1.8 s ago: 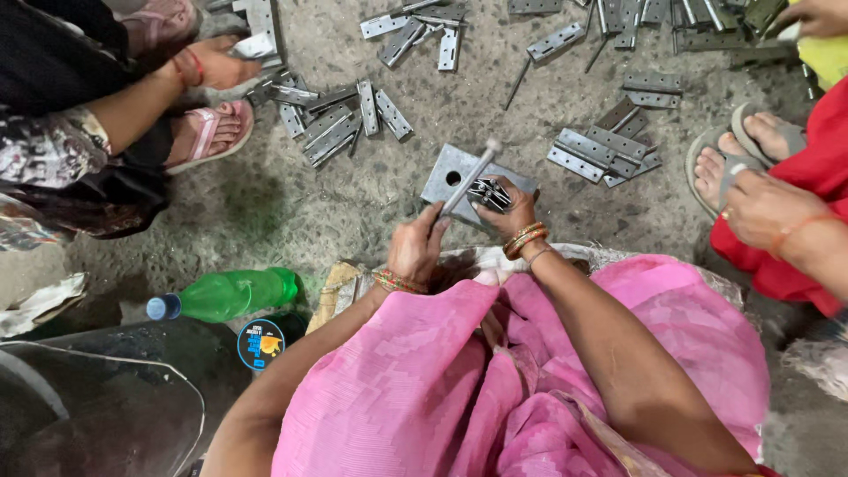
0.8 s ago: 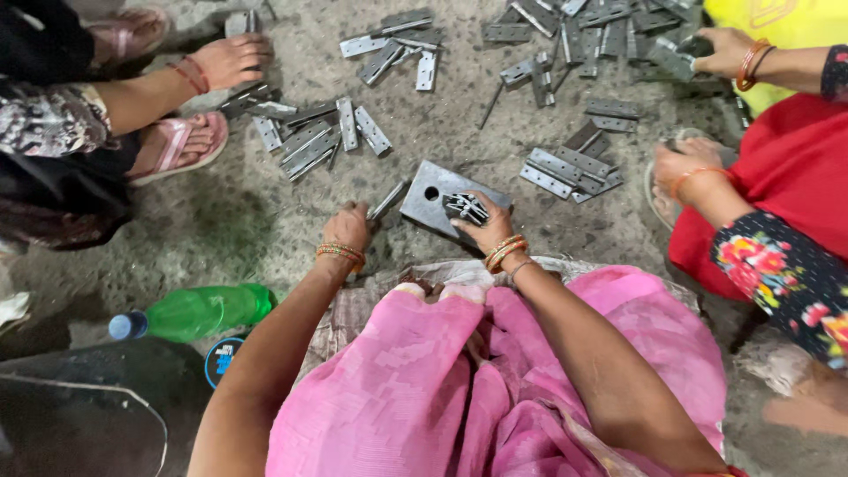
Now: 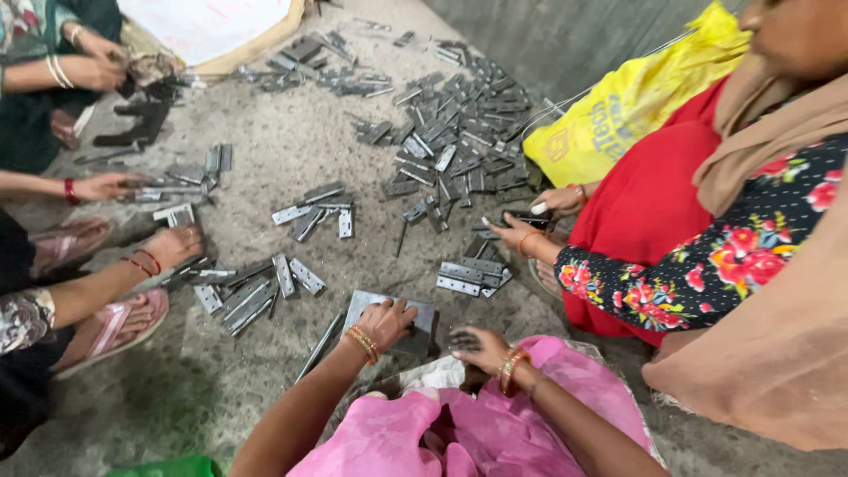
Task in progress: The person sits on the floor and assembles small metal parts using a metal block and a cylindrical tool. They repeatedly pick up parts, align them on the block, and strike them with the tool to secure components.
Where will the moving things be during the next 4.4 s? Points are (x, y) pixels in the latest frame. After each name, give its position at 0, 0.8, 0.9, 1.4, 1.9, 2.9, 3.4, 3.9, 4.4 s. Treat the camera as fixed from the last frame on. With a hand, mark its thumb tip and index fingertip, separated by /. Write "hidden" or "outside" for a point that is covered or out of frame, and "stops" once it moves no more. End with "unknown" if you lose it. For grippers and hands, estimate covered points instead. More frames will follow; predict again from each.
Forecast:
bunch of steel hinges: (411, 339) (357, 323) (342, 320) outside outside hidden hidden hidden hidden
bunch of steel hinges: (473, 276) (473, 276) (473, 276) (473, 276) (473, 276) (473, 276) (484, 287) (478, 293) (486, 289)
left hand: (406, 334)/(408, 313) (338, 303)/(317, 324) (318, 305)/(309, 326) outside outside (424, 279)/(417, 277) (453, 284)/(453, 268) (447, 318)/(440, 282) (465, 284)/(467, 280)
right hand: (448, 355)/(444, 334) (500, 330)/(495, 320) (500, 332)/(497, 325) (476, 267)/(461, 254) (491, 250)/(486, 230) (473, 347)/(470, 332) (468, 372)/(462, 360) (458, 375)/(452, 362) (459, 376)/(454, 363)

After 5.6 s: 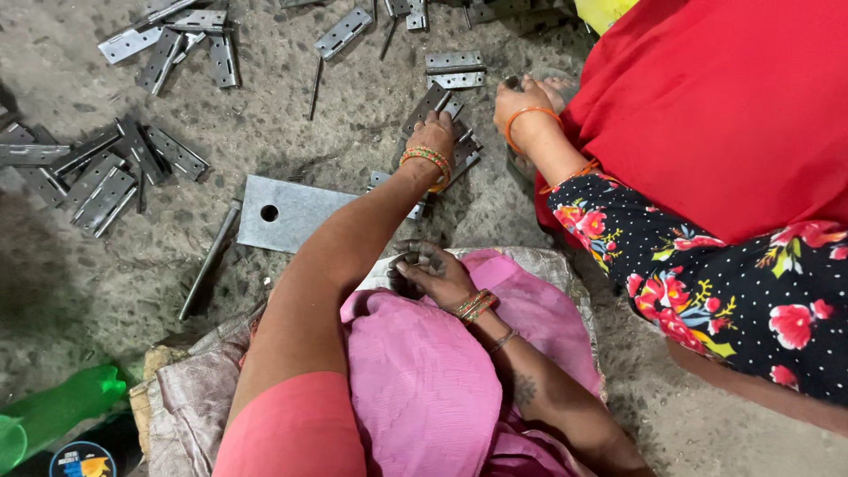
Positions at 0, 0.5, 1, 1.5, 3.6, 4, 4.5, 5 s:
bunch of steel hinges: (453, 152) (457, 153) (441, 157) (301, 169) hidden hidden hidden hidden
small stack of steel hinges: (447, 85) (447, 85) (447, 85) (447, 85) (443, 87) (456, 62) (447, 70) (310, 120)
left hand: (443, 140)/(442, 122) (445, 140)/(443, 129) (436, 156)/(430, 148) (307, 162)/(308, 172) (422, 108)/(420, 97) (442, 70)/(450, 56) (438, 65)/(436, 68) (312, 126)/(306, 120)
right hand: (402, 268)/(399, 248) (401, 271)/(398, 251) (406, 256)/(405, 239) (427, 213)/(421, 200) (441, 110)/(438, 94) (443, 87)/(445, 87) (445, 78)/(446, 65) (408, 224)/(406, 212)

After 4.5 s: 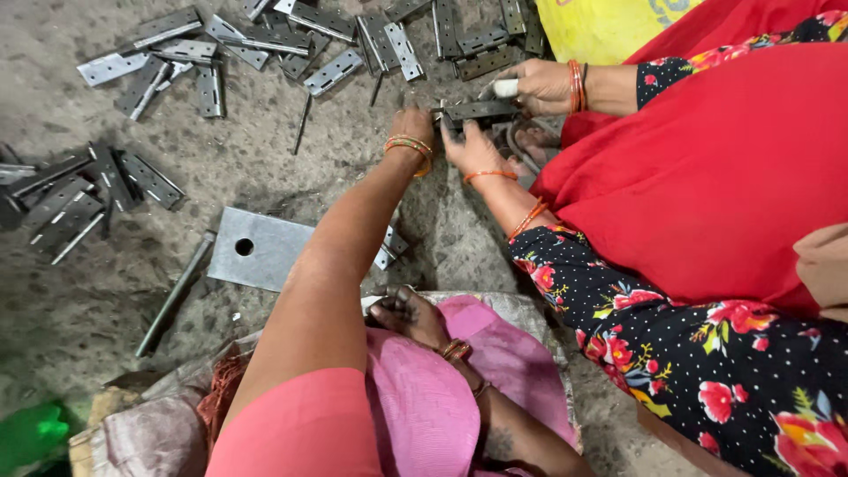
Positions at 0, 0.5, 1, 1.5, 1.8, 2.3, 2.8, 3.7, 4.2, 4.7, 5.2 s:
metal rod hammer: (175, 294) (175, 294) (175, 294) (175, 294) (175, 294) (175, 294) (175, 294) (175, 294) (211, 241) (202, 234) (263, 222)
small stack of steel hinges: (437, 119) (298, 162) outside outside hidden hidden hidden hidden hidden hidden hidden
steel hinge with brownish leaf: (390, 248) (390, 248) (390, 248) (390, 248) (390, 248) (385, 217) (396, 217) (398, 257) (386, 234) (327, 218) (324, 215)
left hand: (428, 112)/(427, 114) (298, 164)/(293, 156) (63, 157)/(60, 131) outside outside (374, 223)/(378, 208) (398, 217)/(402, 205) (385, 249)/(383, 234) (209, 273)/(204, 258) (224, 244)/(209, 243) (270, 263)/(268, 234)
right hand: (435, 130)/(437, 117) (390, 265)/(389, 252) (417, 223)/(419, 227) (393, 193)/(393, 186) (417, 229)/(420, 227) (418, 248)/(420, 237) (406, 263)/(407, 249) (403, 254)/(405, 240) (403, 243)/(408, 211) (345, 213)/(348, 192) (328, 213)/(327, 202)

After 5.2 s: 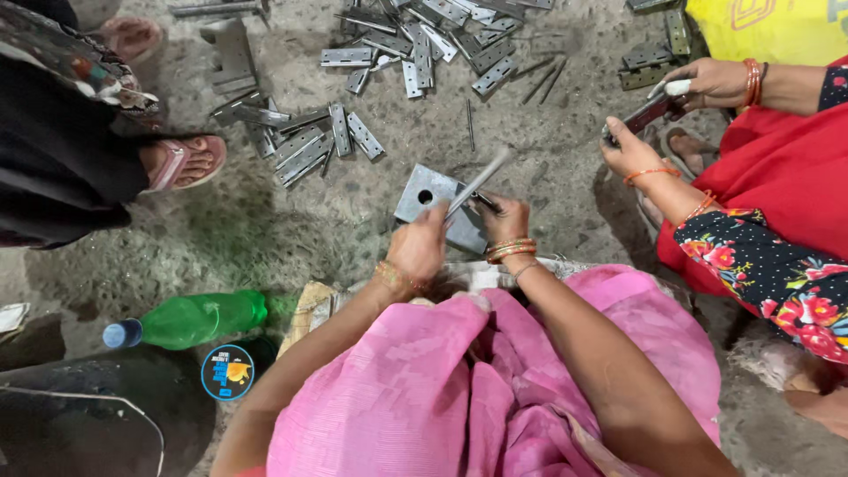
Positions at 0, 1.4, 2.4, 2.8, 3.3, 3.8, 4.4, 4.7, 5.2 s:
metal rod hammer: (473, 187) hidden (366, 198) stops
steel hinge with brownish leaf: (485, 201) (527, 241) (520, 237) (521, 250) (521, 250) (554, 226) (565, 214) stops
steel hinge: hidden (582, 132) (461, 177) (484, 232) (491, 248) (448, 188) (494, 240) (499, 199) (482, 179)
left hand: (443, 230)/(446, 206) (603, 116)/(587, 99) (477, 184)/(471, 177) (500, 231)/(501, 229) (498, 244)/(499, 233) (454, 204)/(450, 185) (479, 245)/(490, 222) (410, 202)/(405, 187) (359, 236)/(352, 226)
right hand: (475, 204)/(476, 195) (532, 222)/(529, 218) (514, 219)/(526, 202) (513, 220)/(509, 221) (508, 230)/(505, 228) (557, 201)/(560, 195) (487, 259)/(488, 226) (495, 212)/(503, 194) (479, 192)/(488, 164)

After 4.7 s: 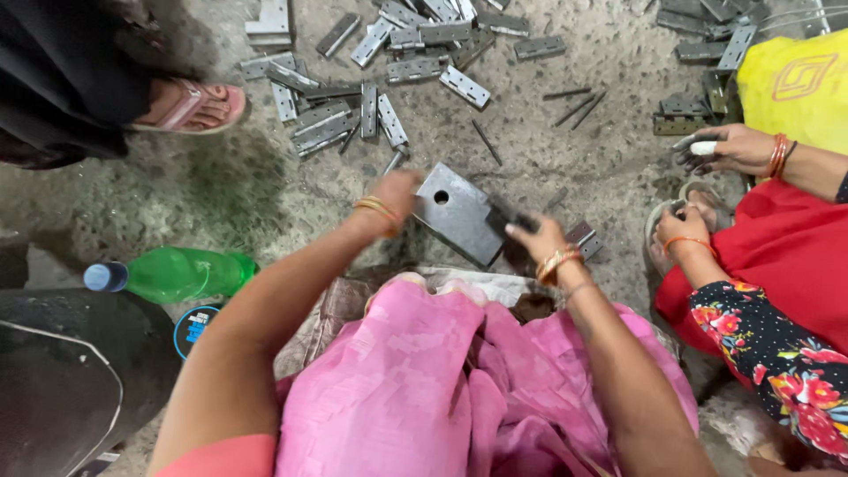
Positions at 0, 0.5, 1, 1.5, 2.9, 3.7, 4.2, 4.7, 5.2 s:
metal rod hammer: (394, 166) (380, 186) (476, 34) (457, 192) (549, 48) (455, 171) (425, 102) (459, 202) (454, 212)
steel hinge: (510, 215) (497, 192) (491, 196) (499, 200) (491, 211) (483, 210) (469, 208) (470, 213) (464, 216)
left hand: (423, 198)/(421, 182) (363, 221)/(357, 209) (464, 82)/(454, 60) (425, 213)/(423, 213) (513, 98)/(515, 53) (428, 207)/(426, 199) (429, 177)/(435, 158) (431, 226)/(420, 223) (415, 235)/(410, 233)
right hand: (504, 227)/(514, 211) (492, 204)/(507, 178) (504, 200)/(505, 183) (517, 205)/(513, 194) (505, 216)/(507, 203) (499, 223)/(500, 213) (492, 230)/(491, 215) (489, 231)/(487, 218) (482, 229)/(482, 218)

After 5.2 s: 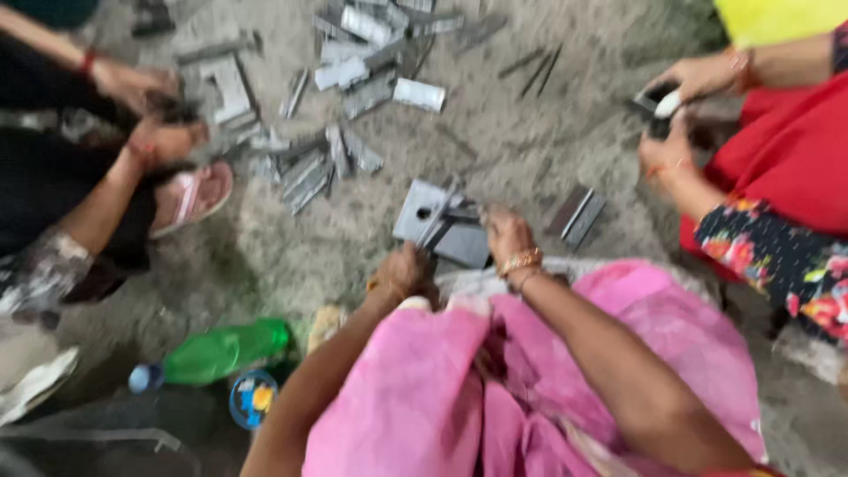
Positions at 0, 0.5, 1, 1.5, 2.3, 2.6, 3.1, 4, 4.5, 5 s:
metal rod hammer: (439, 216) (243, 211) (438, 215) (409, 199) (417, 203) (410, 171) (413, 202) (392, 217) (394, 218) hidden
steel hinge: (462, 212) (459, 213) (468, 217) (474, 212) (462, 187) (464, 195) (461, 199) (574, 210) (572, 207) (552, 209)
left hand: (422, 246)/(417, 245) (379, 215)/(380, 208) (425, 243)/(413, 245) (408, 223)/(401, 234) (419, 228)/(410, 230) (407, 219)/(404, 219) (406, 238)/(400, 235) (397, 247)/(388, 246) (398, 237)/(388, 234) unknown
right hand: (484, 219)/(480, 209) (487, 218)/(481, 208) (486, 227)/(489, 210) (493, 211)/(503, 187) (460, 186)/(463, 167) (456, 197)/(456, 181) (452, 197)/(461, 181) (569, 206)/(600, 185) (574, 203)/(585, 190) (555, 193)/(575, 202)

